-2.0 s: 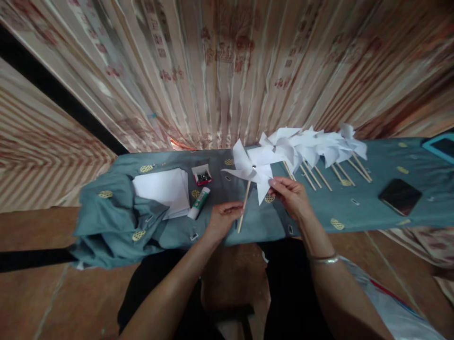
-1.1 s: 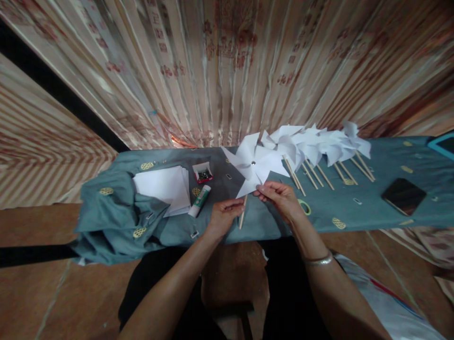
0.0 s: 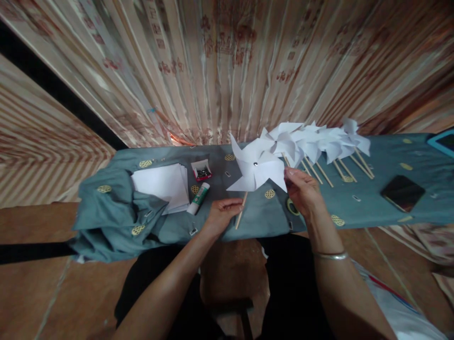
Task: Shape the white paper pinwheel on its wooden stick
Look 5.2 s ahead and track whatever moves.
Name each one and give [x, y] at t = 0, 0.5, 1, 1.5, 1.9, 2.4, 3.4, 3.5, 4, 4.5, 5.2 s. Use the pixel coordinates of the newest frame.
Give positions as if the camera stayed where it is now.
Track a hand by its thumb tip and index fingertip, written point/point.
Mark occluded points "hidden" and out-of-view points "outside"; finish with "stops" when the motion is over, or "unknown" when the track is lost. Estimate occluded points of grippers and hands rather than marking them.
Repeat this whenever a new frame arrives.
right hand: [286, 172]/[285, 170] [277, 177]/[278, 177] [270, 182]/[270, 183] [261, 187]/[261, 189] [255, 191]/[256, 193] [250, 192]/[251, 194] [290, 168]/[283, 175] [290, 169]/[285, 176] [284, 174]/[282, 179] [280, 177]/[279, 181] [269, 183]/[267, 186]

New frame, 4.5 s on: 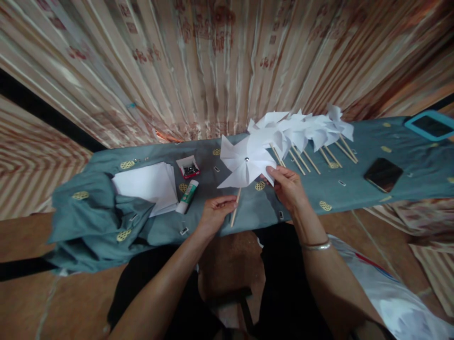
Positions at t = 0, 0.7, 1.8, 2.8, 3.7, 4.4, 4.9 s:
right hand: [267, 168]/[266, 173] [256, 175]/[255, 179] [240, 185]/[246, 192] [285, 158]/[281, 162] [274, 164]/[276, 166] [276, 165]/[275, 168] [270, 169]/[269, 172]

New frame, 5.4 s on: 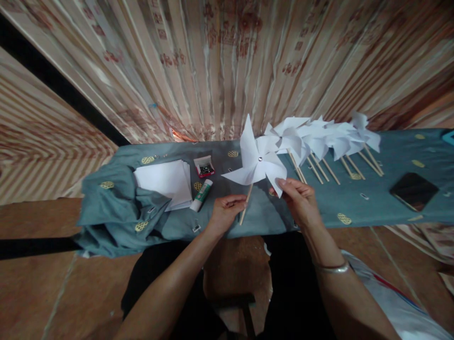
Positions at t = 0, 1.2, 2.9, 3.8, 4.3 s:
white paper pinwheel on wooden stick: [259, 163] [254, 160] [261, 159] [256, 135] [269, 133]
left hand: [250, 204]/[248, 199] [252, 201]/[248, 197] [259, 201]/[254, 197] [255, 186]/[250, 179] [261, 194]/[257, 188]
right hand: [277, 181]/[274, 188] [286, 176]/[267, 181] [277, 167]/[264, 172] [258, 183]/[258, 189] [275, 171]/[275, 176]

